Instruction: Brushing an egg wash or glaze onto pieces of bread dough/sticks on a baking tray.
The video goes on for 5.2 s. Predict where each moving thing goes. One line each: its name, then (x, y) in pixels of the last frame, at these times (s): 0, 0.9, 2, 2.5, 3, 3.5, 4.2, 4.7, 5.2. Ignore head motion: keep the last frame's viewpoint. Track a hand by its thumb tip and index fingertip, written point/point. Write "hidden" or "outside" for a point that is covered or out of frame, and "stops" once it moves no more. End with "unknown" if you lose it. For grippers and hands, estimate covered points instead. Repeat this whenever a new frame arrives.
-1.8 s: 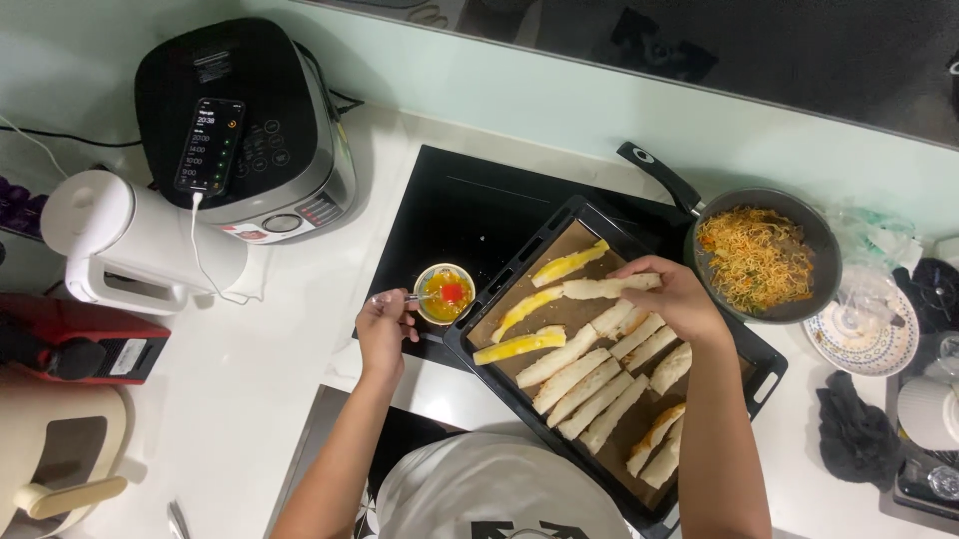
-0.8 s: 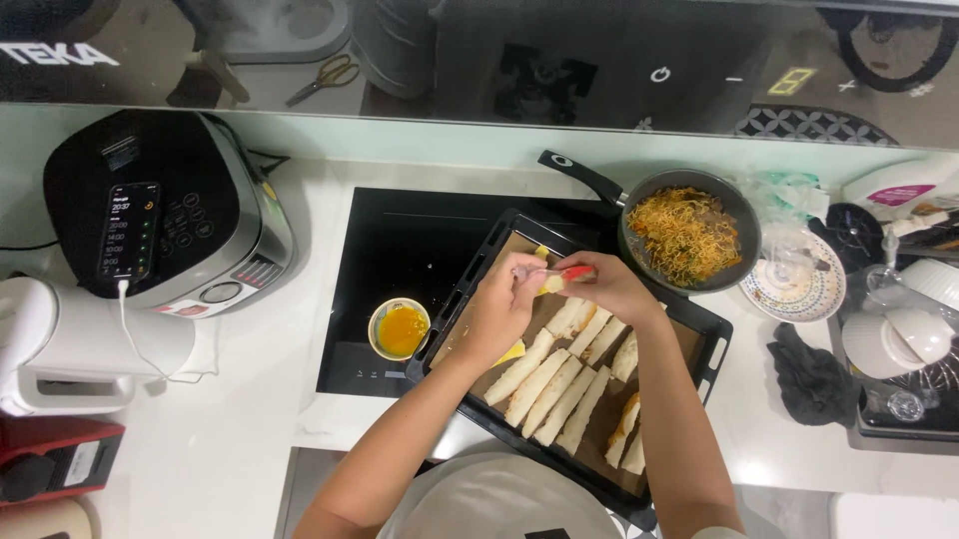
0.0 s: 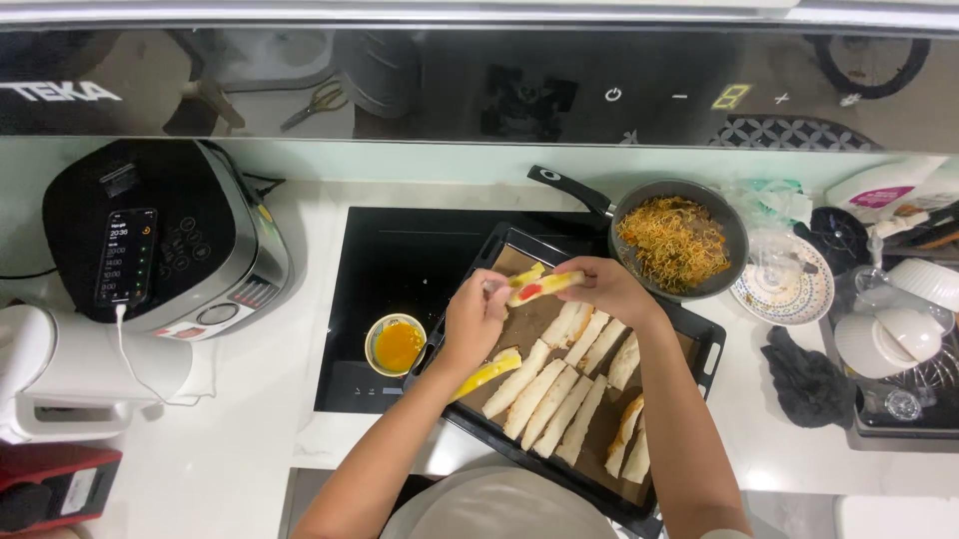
red silicone pastry brush: (515, 292) (497, 299) (441, 307) (489, 304) (349, 343) (378, 352) (414, 329) (502, 342) (485, 369)
yellow glazed bread stick: (489, 373) (489, 373) (489, 373) (489, 373) (478, 373) (493, 333) stops
long bread stick: (515, 379) (515, 379) (515, 379) (515, 379) (515, 379) (508, 374) (503, 352) (515, 353) (516, 349)
left hand: (506, 287)/(503, 283) (498, 294)/(493, 286) (416, 306)/(419, 303) (480, 301)/(477, 297) (332, 342)/(334, 338) (367, 346)/(372, 350) (379, 330)/(393, 327) (492, 348)/(491, 340) (477, 364)/(471, 360)
right hand: (560, 294)/(554, 273) (567, 279)/(560, 273) (551, 283)/(551, 269) (548, 292)/(550, 272) (510, 361)/(499, 344) (537, 365)/(529, 345) (528, 351)/(524, 333) (525, 357)/(520, 338) (535, 345)/(526, 336)

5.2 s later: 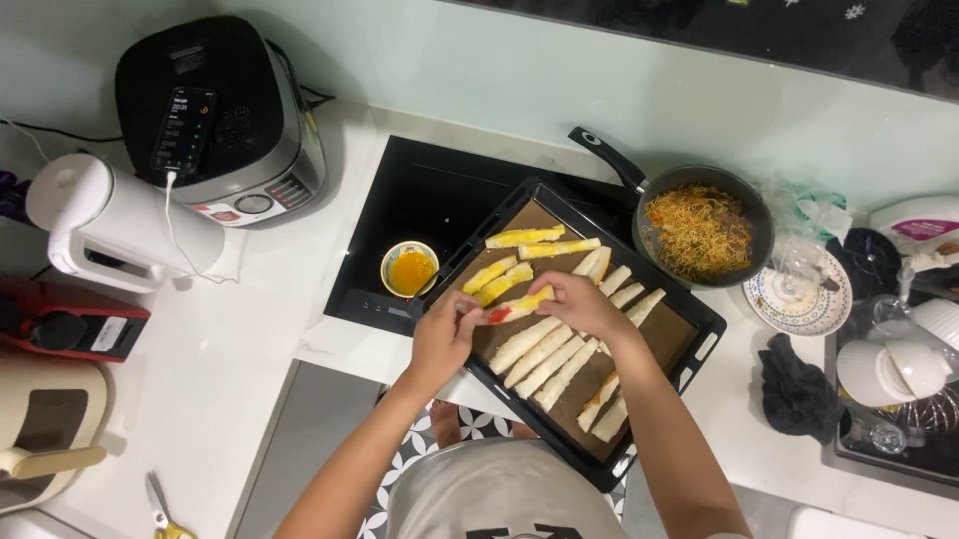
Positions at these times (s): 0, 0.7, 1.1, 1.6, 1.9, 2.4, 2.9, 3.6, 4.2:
red silicone pastry brush: (484, 316) (403, 271) (392, 274) (478, 312) (491, 311) (477, 318) (498, 310) (466, 324) (402, 278)
left hand: (478, 309)/(473, 304) (396, 269)/(396, 268) (362, 270)/(373, 277) (452, 306)/(457, 303) (474, 312)/(475, 303) (474, 319)/(472, 313) (481, 309)/(482, 300) (465, 316)/(459, 311) (394, 275)/(392, 269)
right hand: (538, 307)/(531, 297) (538, 312)/(536, 295) (539, 316)/(537, 297) (530, 312)/(528, 294) (529, 314)/(529, 297) (535, 304)/(534, 296) (533, 311)/(530, 298) (536, 316)/(533, 302) (540, 328)/(529, 317)

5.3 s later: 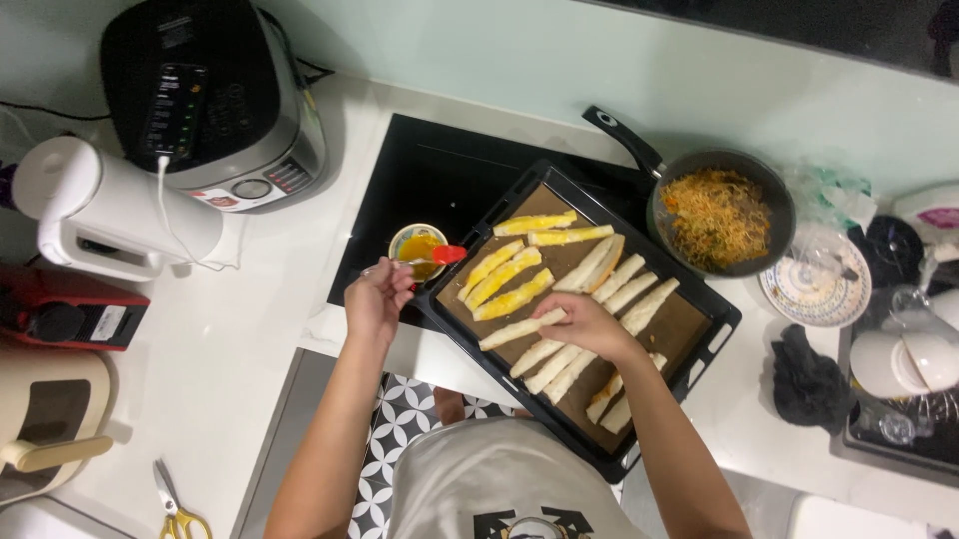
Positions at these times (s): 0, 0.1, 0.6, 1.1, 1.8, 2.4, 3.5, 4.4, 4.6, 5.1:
red silicone pastry brush: (423, 260) (455, 276) (529, 319) (417, 253) (407, 255) (404, 262) (491, 323) (479, 329) (499, 323) (511, 319)
long bread stick: (521, 328) (519, 328) (536, 324) stops
left hand: (382, 259)/(397, 262) (415, 272)/(428, 274) (516, 325)/(516, 314) (403, 256)/(402, 253) (384, 246)/(392, 252) (374, 255)/(384, 260) (483, 322)/(478, 314) (472, 332)/(467, 325) (488, 333)/(488, 325) (500, 327)/(499, 318)

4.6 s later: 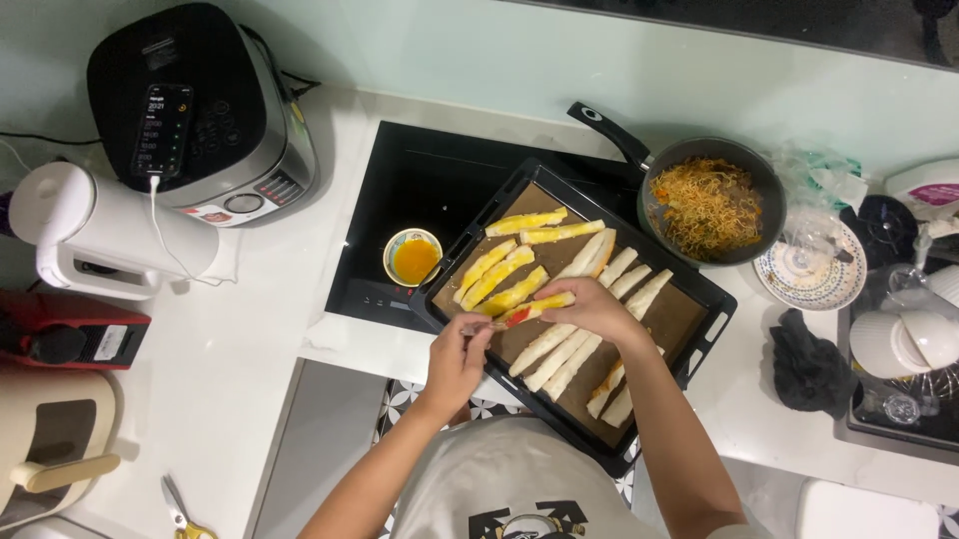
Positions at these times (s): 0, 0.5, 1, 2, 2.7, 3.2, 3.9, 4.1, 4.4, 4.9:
red silicone pastry brush: (498, 320) (509, 317) (386, 263) (413, 208) (505, 188) (521, 199) (506, 198) (509, 201) (541, 225) (586, 250)
small patterned bowl of egg wash: (412, 258) (412, 258) (412, 258) (446, 210) (540, 197) stops
long bread stick: (533, 310) (533, 314) (518, 329) stops
short bread stick: (581, 258) (581, 258) (569, 269) (575, 281) (594, 268) (592, 278) (588, 278) (590, 273) (585, 267) (596, 266)
left hand: (487, 331)/(486, 323) (499, 325)/(498, 316) (380, 250)/(376, 252) (418, 216)/(417, 206) (518, 200)/(513, 196) (519, 187)/(513, 193) (493, 187)/(496, 195) (495, 191)/(497, 199) (520, 212)/(521, 219) (577, 243)/(577, 242)
right hand: (542, 317)/(536, 299) (535, 324)/(527, 310) (595, 253)/(587, 245) (592, 277)/(590, 268) (598, 280)/(599, 260) (598, 283)/(601, 270) (593, 286)/(594, 272) (595, 284)/(595, 265) (590, 279)/(588, 261) (591, 276)/(587, 263)

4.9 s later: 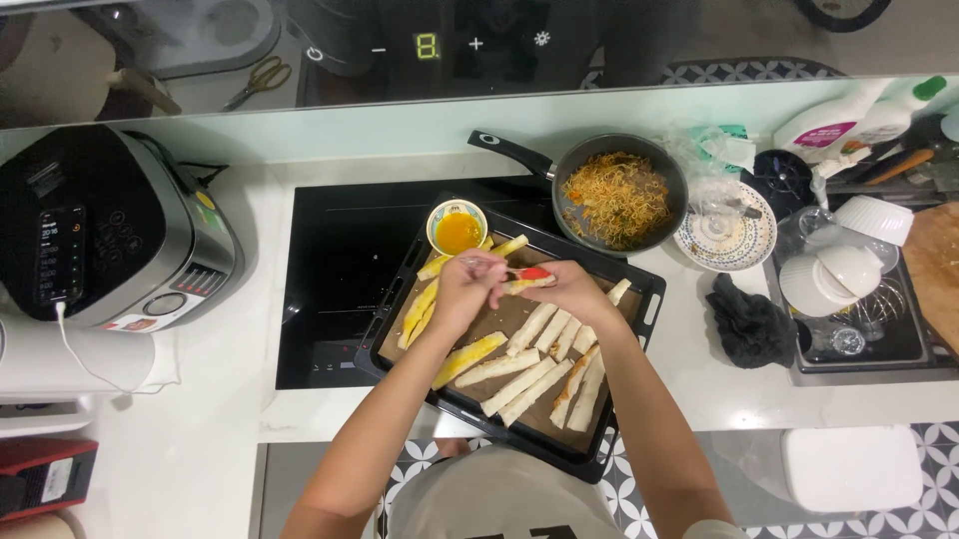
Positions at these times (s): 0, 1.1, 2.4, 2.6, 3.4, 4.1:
red silicone pastry brush: (509, 271) (444, 220) (491, 284) (477, 280) (507, 272) (449, 239)
left hand: (499, 267)/(499, 266) (441, 216)/(438, 217) (482, 282)/(481, 280) (484, 284)/(481, 283) (500, 267)/(500, 266) (435, 228)/(440, 241)
right hand: (523, 293)/(519, 282) (530, 289)/(527, 273) (526, 289)/(522, 274) (535, 288)/(533, 270) (533, 283)/(531, 271) (558, 316)/(552, 304)

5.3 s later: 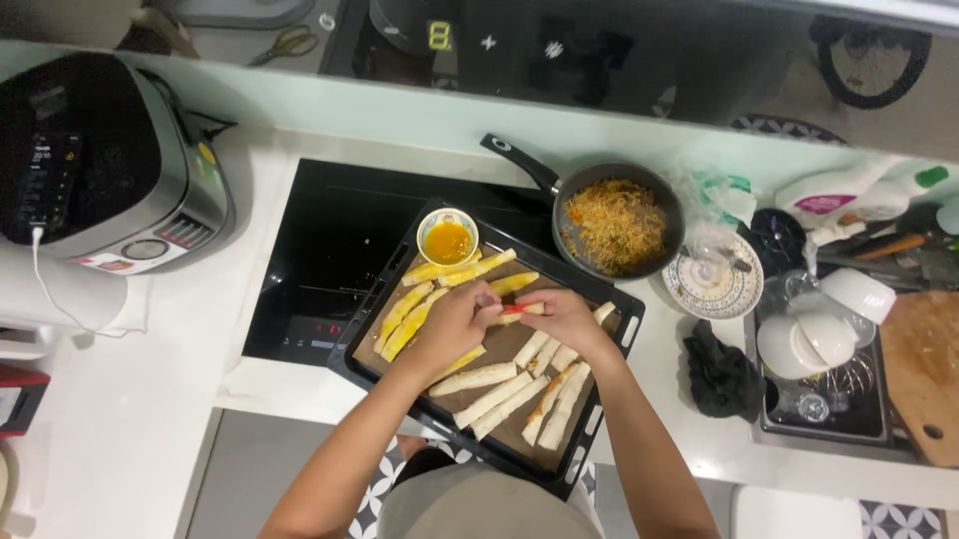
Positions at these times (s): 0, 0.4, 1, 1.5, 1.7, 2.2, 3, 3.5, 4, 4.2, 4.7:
red silicone pastry brush: (501, 310) (500, 304) (430, 247) (458, 278) (460, 303) (495, 306) (432, 249) (427, 240) (497, 314) (516, 312) (512, 311)
short bread stick with browned edge: (518, 313) (518, 309) (498, 313) (496, 312) (498, 314) (508, 314) (498, 326) stops
short bread stick: (530, 349) (530, 349) (530, 349) (530, 349) (530, 349) (530, 349) (537, 334) (528, 325) (525, 318) stops
left hand: (502, 307)/(499, 298) (495, 306)/(493, 300) (430, 243)/(428, 241) (440, 263)/(442, 273) (458, 299)/(454, 297) (499, 305)/(498, 297) (427, 234)/(432, 245) (403, 232)/(409, 240) (496, 310)/(496, 308) (515, 315)/(514, 309) (506, 315)/(507, 309)
right hand: (521, 318)/(516, 303) (523, 313)/(518, 298) (522, 310)/(516, 296) (512, 315)/(512, 299) (513, 315)/(512, 300) (510, 317)/(510, 293) (564, 337)/(548, 320) (534, 332)/(533, 317) stops

